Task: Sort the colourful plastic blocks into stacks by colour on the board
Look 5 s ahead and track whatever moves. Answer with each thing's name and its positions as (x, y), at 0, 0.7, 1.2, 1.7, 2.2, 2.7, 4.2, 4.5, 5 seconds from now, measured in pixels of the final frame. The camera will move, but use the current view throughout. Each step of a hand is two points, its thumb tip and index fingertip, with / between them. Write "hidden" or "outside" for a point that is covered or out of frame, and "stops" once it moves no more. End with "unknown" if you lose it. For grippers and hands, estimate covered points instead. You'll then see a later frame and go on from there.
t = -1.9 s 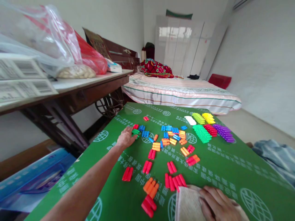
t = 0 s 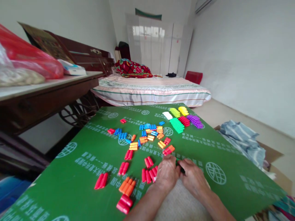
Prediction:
green plastic block: (177, 163) (178, 158) (181, 151) (179, 120) (177, 119) stops
left hand: (176, 167)/(177, 165) (172, 171)/(176, 166) (172, 171)/(175, 166) (171, 170)/(174, 167) (172, 171)/(175, 168) (174, 177)/(178, 171) (163, 184)/(166, 175) (173, 171)/(176, 167) (173, 171)/(175, 167)
right hand: (183, 171)/(177, 168) (179, 161)/(179, 161) (183, 153)/(182, 152) (180, 121)/(180, 120) (177, 121)/(178, 120) stops

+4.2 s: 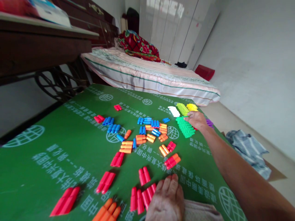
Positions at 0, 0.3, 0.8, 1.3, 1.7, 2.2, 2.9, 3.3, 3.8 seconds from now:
green plastic block: hidden hidden hidden hidden (178, 171) (179, 172) (181, 175) (182, 178) (181, 175)
left hand: (158, 205)/(164, 194) (176, 193)/(180, 187) (176, 193)/(179, 188) (176, 194)/(180, 187) (179, 181)/(181, 180) (178, 177)/(174, 169) (183, 183)/(182, 177) (184, 183)/(180, 181) (183, 182)/(180, 180)
right hand: (184, 119)/(186, 116) (184, 118)/(186, 116) (184, 119)/(186, 118) (188, 120)/(188, 121) (183, 175)/(179, 175) (176, 188)/(167, 179) (182, 186)/(178, 169) (184, 185)/(177, 168) (182, 182)/(175, 165)

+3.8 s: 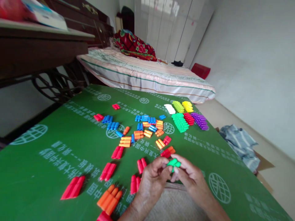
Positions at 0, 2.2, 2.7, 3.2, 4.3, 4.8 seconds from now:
green plastic block: (174, 163) (185, 121) (184, 121) (183, 122) hidden hidden
left hand: (175, 168)/(173, 168) (171, 174)/(173, 177) (172, 173)/(173, 177) (172, 173)/(173, 177) (170, 174)/(172, 178) outside
right hand: (175, 168)/(170, 156) (182, 120)/(185, 116) (182, 120)/(184, 116) (185, 119)/(186, 117) (180, 192)/(172, 189) (179, 193)/(173, 188)

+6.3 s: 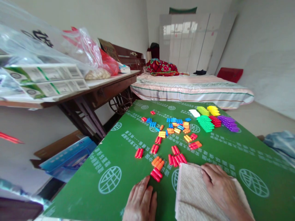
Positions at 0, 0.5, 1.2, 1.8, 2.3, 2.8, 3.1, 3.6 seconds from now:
red and orange plastic blocks: (195, 145) (195, 145) (195, 145) (195, 145) (195, 145) (194, 145) (183, 159) (174, 175)
right hand: (205, 171)/(202, 167) (205, 171)/(202, 167) (206, 169)/(201, 167) (205, 169)/(201, 167) (204, 157)/(198, 154) (198, 150)/(190, 146) (183, 161)/(180, 154) (173, 177)/(172, 171)

